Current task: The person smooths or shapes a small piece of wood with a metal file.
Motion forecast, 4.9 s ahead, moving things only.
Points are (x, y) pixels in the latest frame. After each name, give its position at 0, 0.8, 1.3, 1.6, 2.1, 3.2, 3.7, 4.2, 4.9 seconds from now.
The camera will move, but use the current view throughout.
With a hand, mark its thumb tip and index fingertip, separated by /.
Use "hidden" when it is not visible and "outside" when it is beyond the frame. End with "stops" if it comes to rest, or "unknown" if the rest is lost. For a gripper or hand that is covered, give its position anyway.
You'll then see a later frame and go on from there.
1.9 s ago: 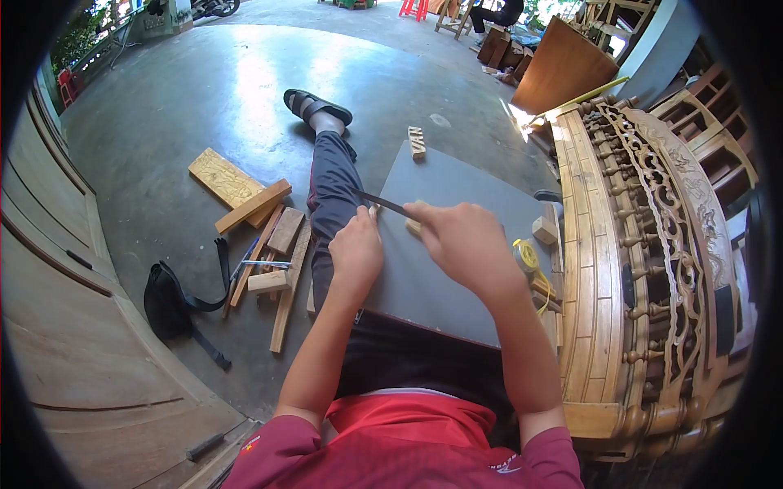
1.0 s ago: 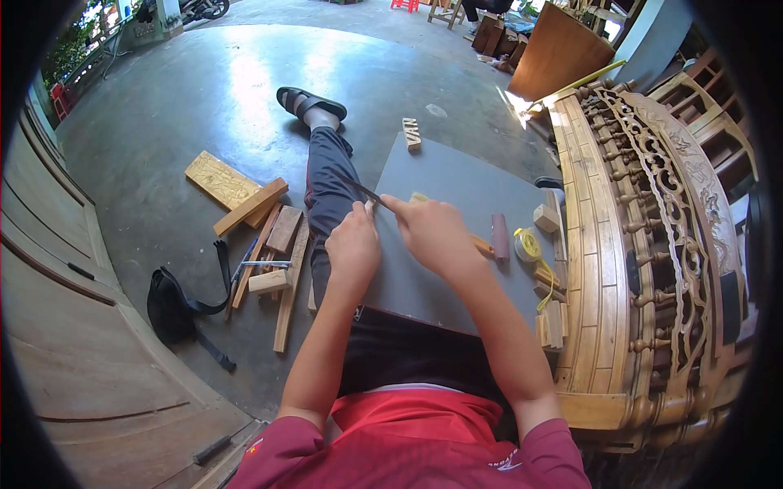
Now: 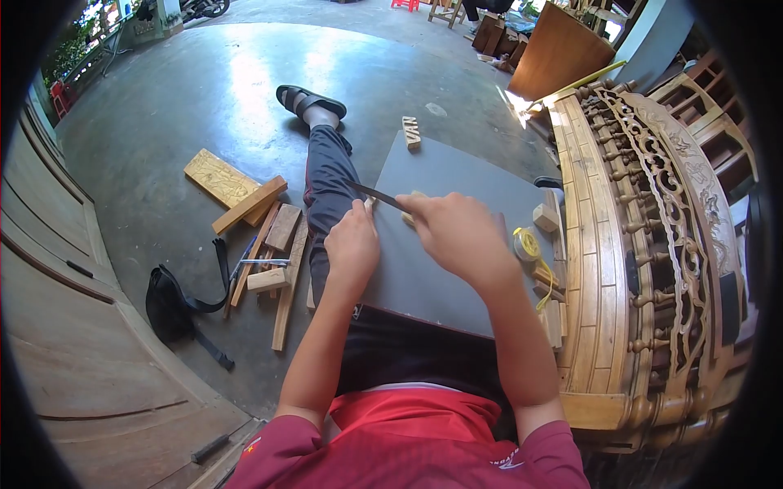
long flat metal file blade: (380, 197) (364, 193) (369, 192) (381, 195) (372, 195) (366, 192) (363, 191) (369, 194) (362, 188)
right hand: (417, 216)/(403, 201) (396, 217)/(383, 202) (402, 215)/(388, 201) (417, 214)/(402, 202) (408, 216)/(395, 203) (402, 217)/(390, 201) (393, 211)/(381, 197) (396, 212)/(385, 201) (394, 206)/(383, 194)

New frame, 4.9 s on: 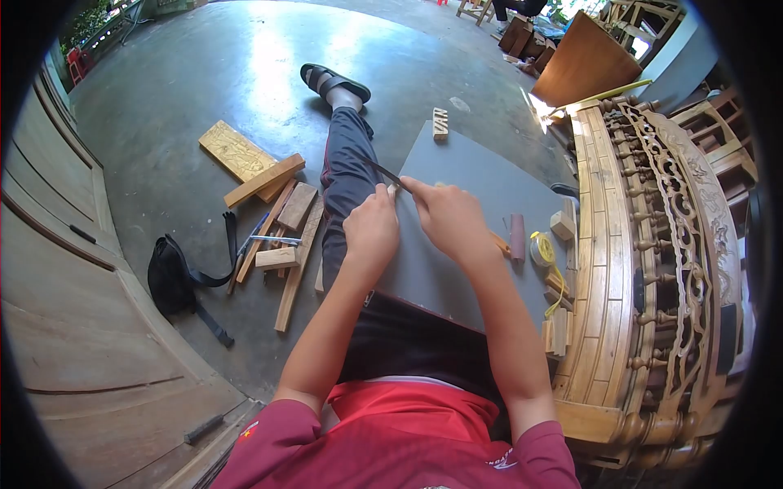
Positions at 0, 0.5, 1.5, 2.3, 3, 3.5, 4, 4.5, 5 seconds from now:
long flat metal file blade: (388, 174) (389, 173) (404, 183) (378, 165) (397, 179) (447, 229) (464, 223) (451, 240) (453, 229)
right hand: (420, 195)/(409, 182) (423, 205)/(411, 186) (445, 207)/(430, 190) (421, 200)/(409, 181) (449, 230)/(432, 201) (496, 299)/(490, 265) (507, 309)/(504, 293) stops

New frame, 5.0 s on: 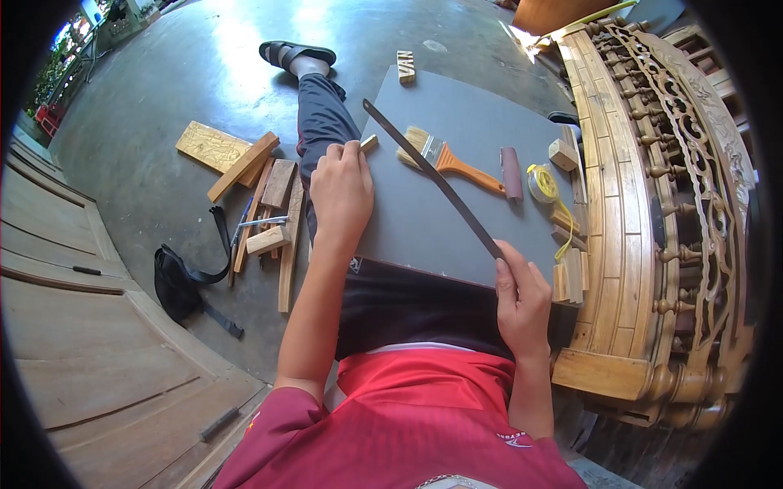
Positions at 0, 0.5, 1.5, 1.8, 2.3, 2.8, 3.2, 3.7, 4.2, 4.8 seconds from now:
long flat metal file blade: (433, 175) (436, 185) (468, 143) stops
small pale wooden stick: (366, 145) (365, 144) (386, 157) (396, 159) (472, 216) (483, 231) stops
maroon sandpaper roll: (511, 172) (511, 172) (511, 172) (512, 175) (546, 235) (516, 242) (506, 233) (497, 236) stops
left hand: (361, 153)/(356, 150) (366, 154)/(354, 140) (390, 160)/(378, 145) (399, 167)/(392, 155) (476, 231)/(479, 198) (475, 236)/(475, 225) (475, 230)/(474, 222) (477, 237)/(476, 226) stops
right hand: (498, 263)/(496, 242) (499, 260)/(494, 245) (522, 186)/(534, 186) (515, 190)/(529, 191) (556, 229)/(557, 216) (516, 232)/(518, 230) (505, 231)/(513, 226) (499, 223)/(507, 226) (498, 220)/(508, 223) (498, 228)/(505, 225)

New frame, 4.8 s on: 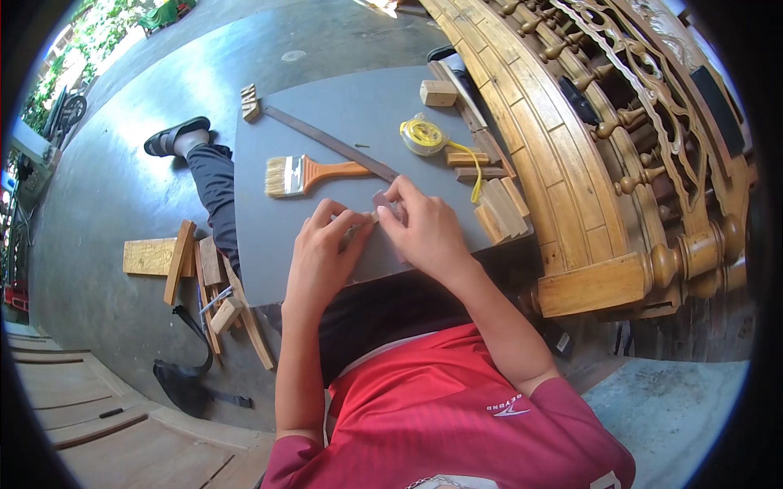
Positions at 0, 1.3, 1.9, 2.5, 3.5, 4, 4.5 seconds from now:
small pale wooden stick: (369, 219) (346, 231) (346, 231) (367, 219) stops
maroon sandpaper roll: (388, 218) (376, 191) (378, 187) (388, 223) (393, 219) (383, 210) (377, 199)
right hand: (383, 209)/(392, 201) (378, 208)/(384, 198) (379, 206)/(383, 195) (378, 204)/(391, 202) (382, 201)/(390, 200) (375, 195)/(385, 194) (371, 196)/(380, 192)

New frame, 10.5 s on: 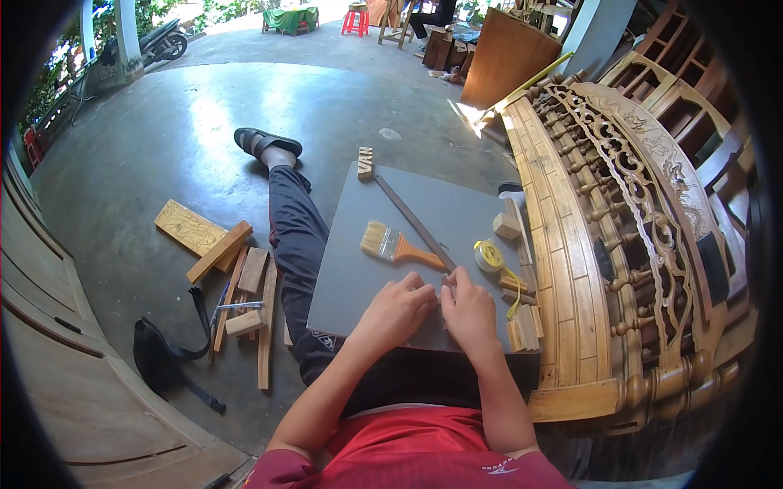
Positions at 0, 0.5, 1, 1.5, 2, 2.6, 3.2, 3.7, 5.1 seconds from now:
small pale wooden stick: hidden hidden (440, 300) (438, 302) (438, 300) (436, 304) (438, 295) (438, 296) (426, 280)
maroon sandpaper roll: (448, 282) (449, 277) (453, 300) (450, 305) (457, 301) (454, 303) (453, 301) (456, 300) (451, 286)
left hand: (430, 306)/(430, 299) (431, 306)/(430, 300) (431, 307)/(429, 300) (431, 309)/(429, 299) (432, 309)/(430, 299) (430, 310)/(431, 301) (432, 303)/(428, 295) (436, 306)/(428, 299) (426, 291)/(420, 280)

